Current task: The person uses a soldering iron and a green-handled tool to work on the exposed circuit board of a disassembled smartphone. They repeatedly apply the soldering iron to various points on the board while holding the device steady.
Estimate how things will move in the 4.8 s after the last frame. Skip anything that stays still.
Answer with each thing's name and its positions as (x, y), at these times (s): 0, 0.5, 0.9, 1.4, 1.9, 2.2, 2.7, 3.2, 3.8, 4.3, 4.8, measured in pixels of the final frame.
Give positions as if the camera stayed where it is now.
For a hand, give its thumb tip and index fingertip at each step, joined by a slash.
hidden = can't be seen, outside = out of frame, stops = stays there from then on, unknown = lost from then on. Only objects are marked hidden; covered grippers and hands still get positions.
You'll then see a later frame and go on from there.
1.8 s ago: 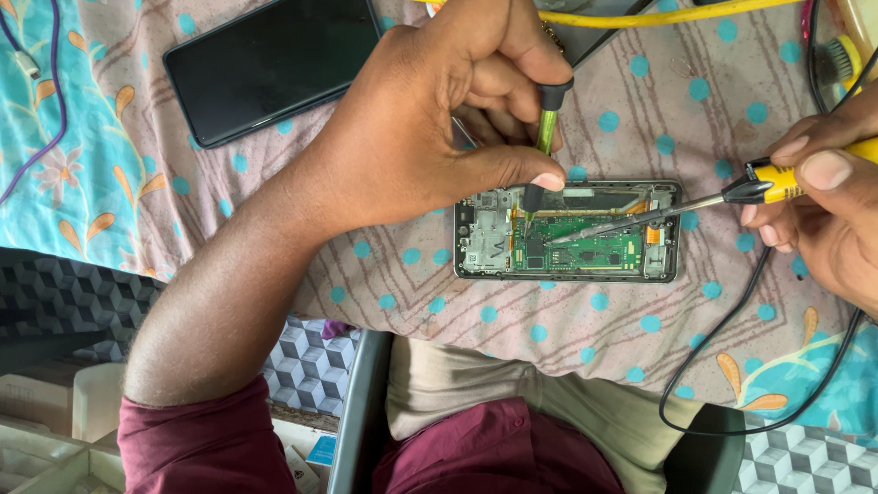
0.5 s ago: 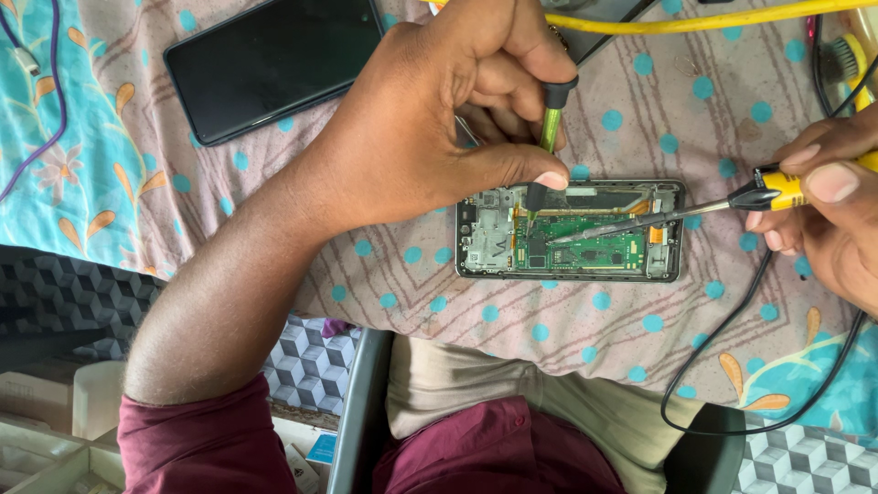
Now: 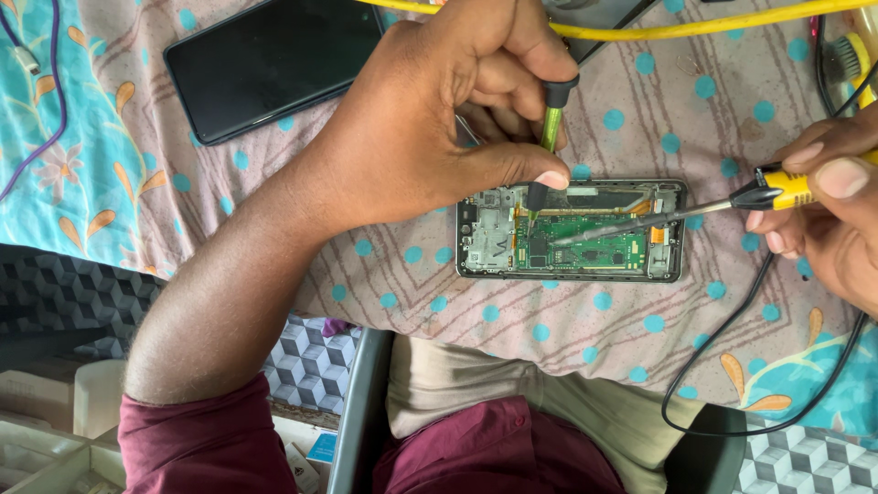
yellow soldering iron: (760, 195) (747, 215) (747, 213) (754, 203) (757, 194) stops
right hand: (838, 169)/(813, 179) (816, 188)/(798, 194) (818, 187)/(795, 190) (826, 177)/(805, 186) (835, 166)/(808, 180) (834, 168)/(808, 180) (834, 168)/(805, 181) (831, 169)/(803, 181) (836, 167)/(807, 184) stops

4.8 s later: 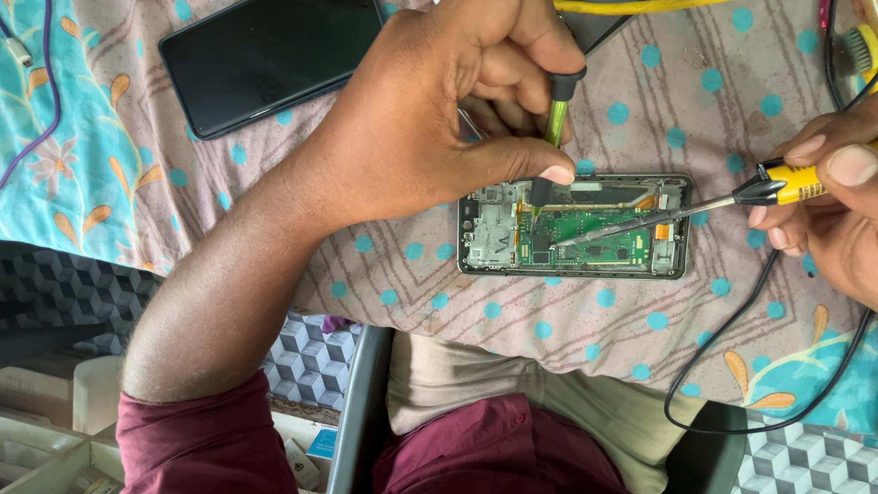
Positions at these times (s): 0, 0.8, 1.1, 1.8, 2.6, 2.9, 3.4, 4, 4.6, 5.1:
right hand: (846, 155)/(817, 177) (840, 161)/(809, 178) (843, 162)/(811, 179) (772, 182)/(746, 222) (768, 168)/(748, 220) (782, 162)/(764, 211) (771, 170)/(750, 224) (779, 159)/(762, 213) (808, 150)/(765, 176) (844, 157)/(812, 179)

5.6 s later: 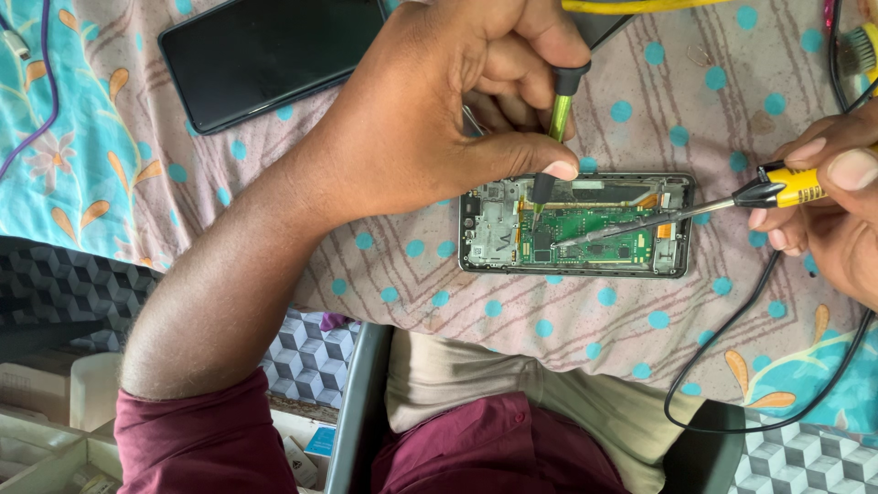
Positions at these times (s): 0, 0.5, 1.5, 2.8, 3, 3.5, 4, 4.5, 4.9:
yellow soldering iron: (763, 192) (765, 190) (767, 193) (762, 190) (764, 191) (812, 138) (755, 136) (727, 138) (733, 154)
left hand: (557, 150)/(546, 59) (557, 149)/(547, 60) (556, 149)/(544, 57) (551, 153)/(542, 60) (550, 153)/(540, 61) (564, 168)/(543, 63) (567, 167)/(551, 51) (560, 160)/(551, 57) (555, 160)/(545, 58)
right hand: (842, 155)/(813, 173) (850, 153)/(817, 174) (850, 155)/(819, 175) (786, 154)/(765, 193) (843, 168)/(811, 175) (856, 110)/(826, 139) (819, 63)/(779, 104) (812, 76)/(775, 115) (811, 79)/(773, 115)

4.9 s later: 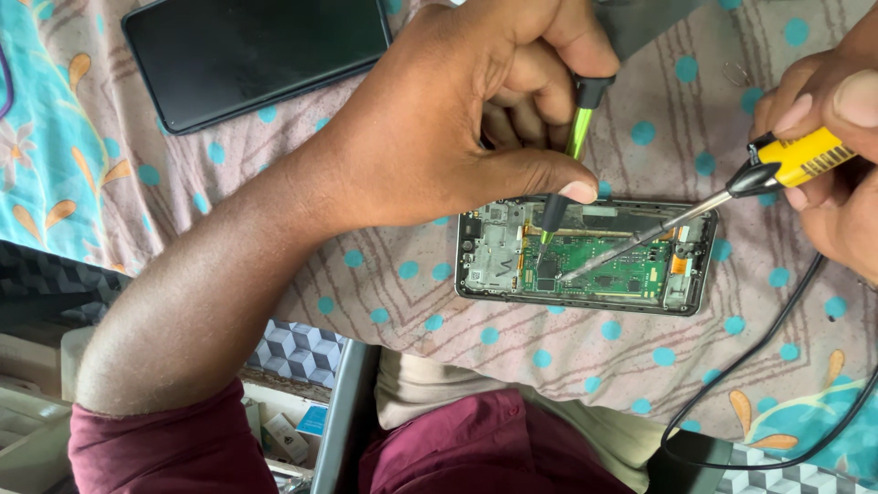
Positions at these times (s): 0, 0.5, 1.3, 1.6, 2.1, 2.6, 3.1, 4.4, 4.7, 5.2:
yellow soldering iron: (757, 174) (753, 166) (746, 161) (742, 159) (757, 180) (771, 233) (772, 221) (760, 157) stops
right hand: (851, 101)/(803, 136) (846, 100)/(799, 129) (832, 82)/(801, 117) (826, 82)/(801, 122) (839, 114)/(810, 145) (823, 178)/(818, 199) (815, 179)/(808, 192) (839, 92)/(802, 130) stops

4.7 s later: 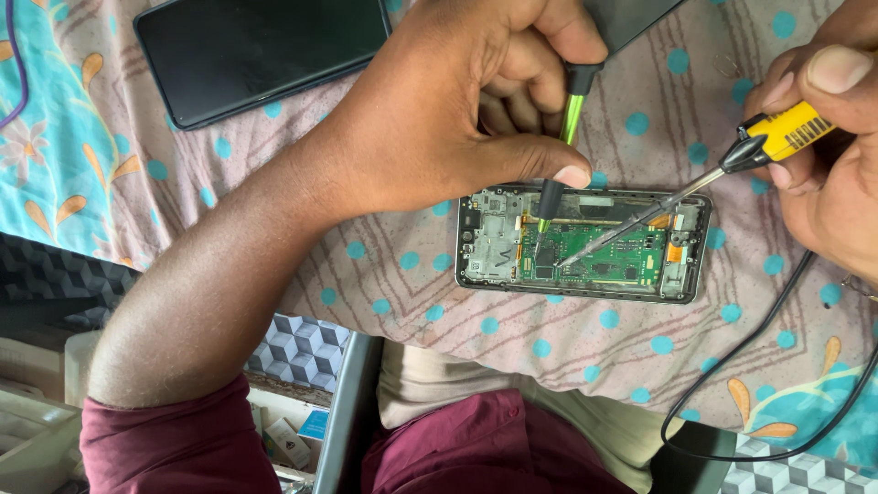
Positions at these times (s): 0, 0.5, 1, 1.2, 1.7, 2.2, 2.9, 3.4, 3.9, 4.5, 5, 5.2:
right hand: (827, 88)/(796, 126) (825, 84)/(794, 124) (827, 76)/(797, 118) (825, 83)/(794, 115) (829, 75)/(799, 120) (824, 84)/(796, 127) (836, 87)/(801, 132) (839, 95)/(793, 124) (824, 101)/(790, 135) (831, 98)/(796, 129) stops

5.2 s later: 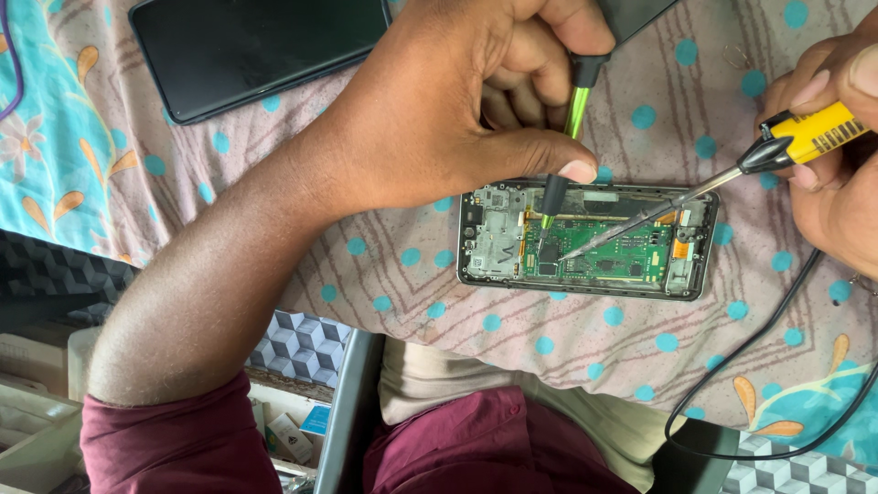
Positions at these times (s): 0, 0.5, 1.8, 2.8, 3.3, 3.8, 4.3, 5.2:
yellow soldering iron: (768, 152) (767, 153) (763, 159) (758, 165) (762, 168) (757, 166) (768, 179) (778, 212)
right hand: (848, 95)/(811, 127) (843, 99)/(807, 129) (822, 104)/(786, 129) (815, 114)/(781, 138) (816, 117)/(781, 140) (817, 125)/(783, 144) (824, 142)/(794, 159) (816, 187)/(808, 199)

